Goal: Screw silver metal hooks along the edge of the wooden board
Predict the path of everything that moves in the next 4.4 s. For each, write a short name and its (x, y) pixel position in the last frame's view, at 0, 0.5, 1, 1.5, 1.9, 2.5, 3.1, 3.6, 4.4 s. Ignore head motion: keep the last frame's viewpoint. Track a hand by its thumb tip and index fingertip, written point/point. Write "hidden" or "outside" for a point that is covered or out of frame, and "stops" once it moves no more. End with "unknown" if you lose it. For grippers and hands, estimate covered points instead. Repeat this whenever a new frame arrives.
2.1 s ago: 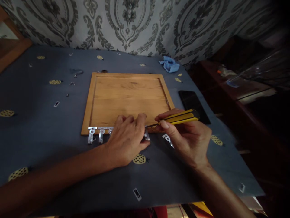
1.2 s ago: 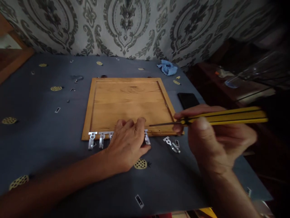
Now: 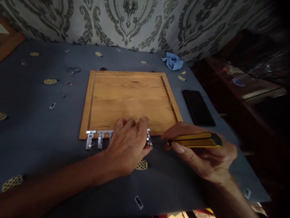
yellow and black screwdriver: (189, 140) (213, 167) (211, 158) (209, 159) (209, 160) (206, 150) (206, 155) (205, 155) (204, 144)
right hand: (168, 143)/(167, 142) (185, 161)/(177, 147) (184, 152)/(177, 141) (180, 154)/(172, 141) (181, 155)/(172, 143) (180, 143)/(178, 132) (179, 147)/(175, 134) (178, 145)/(173, 135) (180, 139)/(177, 129)

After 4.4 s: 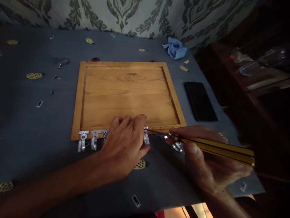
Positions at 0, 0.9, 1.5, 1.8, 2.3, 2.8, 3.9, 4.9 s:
yellow and black screwdriver: (206, 145) (181, 125) (212, 128) (188, 112) (153, 104) stops
right hand: (180, 140)/(178, 131) (163, 133)/(156, 131) (191, 133)/(184, 127) (191, 108)/(180, 107) (163, 142)/(157, 132) (154, 143)/(144, 135) (159, 145)/(145, 141) (158, 147)/(144, 141)

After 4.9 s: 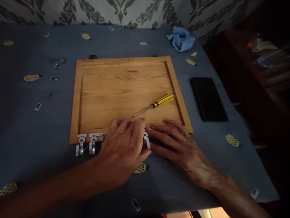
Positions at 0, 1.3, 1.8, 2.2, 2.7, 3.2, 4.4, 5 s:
left hand: (145, 144)/(147, 126) (13, 97)/(18, 96) unknown

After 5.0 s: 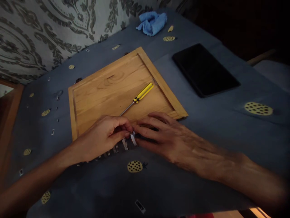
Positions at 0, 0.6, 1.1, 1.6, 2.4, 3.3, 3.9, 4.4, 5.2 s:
yellow and black screwdriver: (137, 99) (137, 99) (137, 99) (137, 99) (137, 99) (137, 99) (175, 89) hidden (150, 124)
left hand: (129, 131)/(132, 135) (134, 130)/(130, 135) (135, 149)/(129, 126) (133, 145)/(124, 121) stops
right hand: (145, 144)/(134, 141) (144, 147)/(132, 141) (144, 151)/(132, 144) (144, 151)/(133, 145) (145, 143)/(123, 139) (153, 103)/(136, 93) (165, 97)/(169, 84) unknown

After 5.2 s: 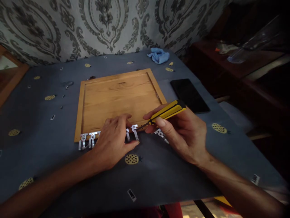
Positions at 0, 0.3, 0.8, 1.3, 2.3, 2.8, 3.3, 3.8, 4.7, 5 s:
yellow and black screwdriver: (162, 115) (162, 115) (162, 115) (152, 114) (146, 114) (150, 113) (148, 114) (144, 117) (150, 129) (151, 124)
left hand: (134, 139)/(131, 118) (134, 140)/(132, 118) (133, 139)/(132, 118) (134, 139)/(132, 118) (135, 139)/(132, 119) (136, 141)/(132, 120) stops
right hand: (154, 120)/(153, 116) (156, 119)/(154, 116) (155, 119)/(153, 117) (146, 125)/(138, 116) (138, 120)/(137, 106) (141, 112)/(145, 114) (146, 114)/(144, 102) (144, 119)/(142, 104) (142, 129)/(148, 127) (146, 124)/(142, 118)

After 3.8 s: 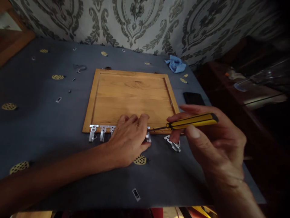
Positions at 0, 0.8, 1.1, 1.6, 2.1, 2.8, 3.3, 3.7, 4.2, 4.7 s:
yellow and black screwdriver: (186, 123) (186, 136) (188, 131) (189, 131) (187, 128) (182, 127) (181, 125) (199, 129) (204, 132) (207, 132)
right hand: (183, 125)/(182, 109) (174, 134)/(181, 134) (177, 130)/(178, 123) (176, 128)/(177, 128) (178, 123)/(175, 126) (172, 129)/(170, 126) (165, 126)/(168, 125) (191, 126)/(189, 124) (196, 129)/(191, 127) (197, 129)/(193, 126)

